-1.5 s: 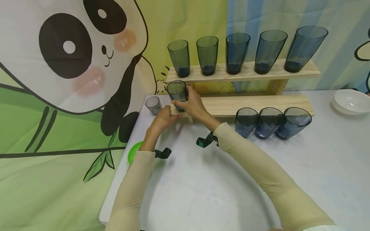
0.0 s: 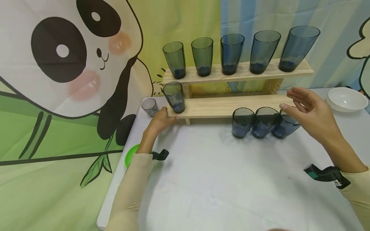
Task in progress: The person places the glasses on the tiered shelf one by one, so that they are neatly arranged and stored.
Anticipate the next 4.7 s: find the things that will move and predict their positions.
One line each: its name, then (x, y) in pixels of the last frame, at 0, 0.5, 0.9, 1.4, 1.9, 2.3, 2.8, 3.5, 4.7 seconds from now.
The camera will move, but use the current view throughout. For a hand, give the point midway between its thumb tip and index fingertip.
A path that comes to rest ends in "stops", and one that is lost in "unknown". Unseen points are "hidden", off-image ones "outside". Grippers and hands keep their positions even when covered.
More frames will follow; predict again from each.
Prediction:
smoky blue glass: (287, 123) (287, 123) (289, 121) (290, 121) (302, 116) (310, 95) (264, 82) (217, 89) (198, 95)
right hand: (287, 96) (296, 115) (289, 120) (287, 124) (300, 118) (307, 95) (260, 82) (216, 87) (201, 96)

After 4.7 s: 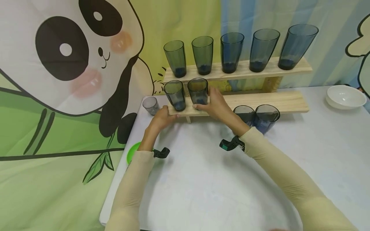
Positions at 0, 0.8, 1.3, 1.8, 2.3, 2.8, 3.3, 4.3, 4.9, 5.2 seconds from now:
smoky blue glass: (245, 116) (241, 120) (238, 122) (236, 110) (232, 91) (224, 91) stops
right hand: (201, 94) (242, 117) (238, 118) (235, 106) (232, 85) (223, 84) (222, 84) (273, 105) (263, 121) (261, 121)

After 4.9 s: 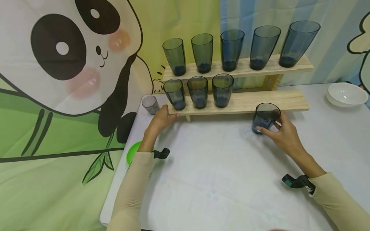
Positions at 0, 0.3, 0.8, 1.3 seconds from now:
smoky blue glass: (265, 118) (265, 118) (270, 107) (258, 89)
right hand: (264, 120) (262, 120) (267, 110) (254, 91)

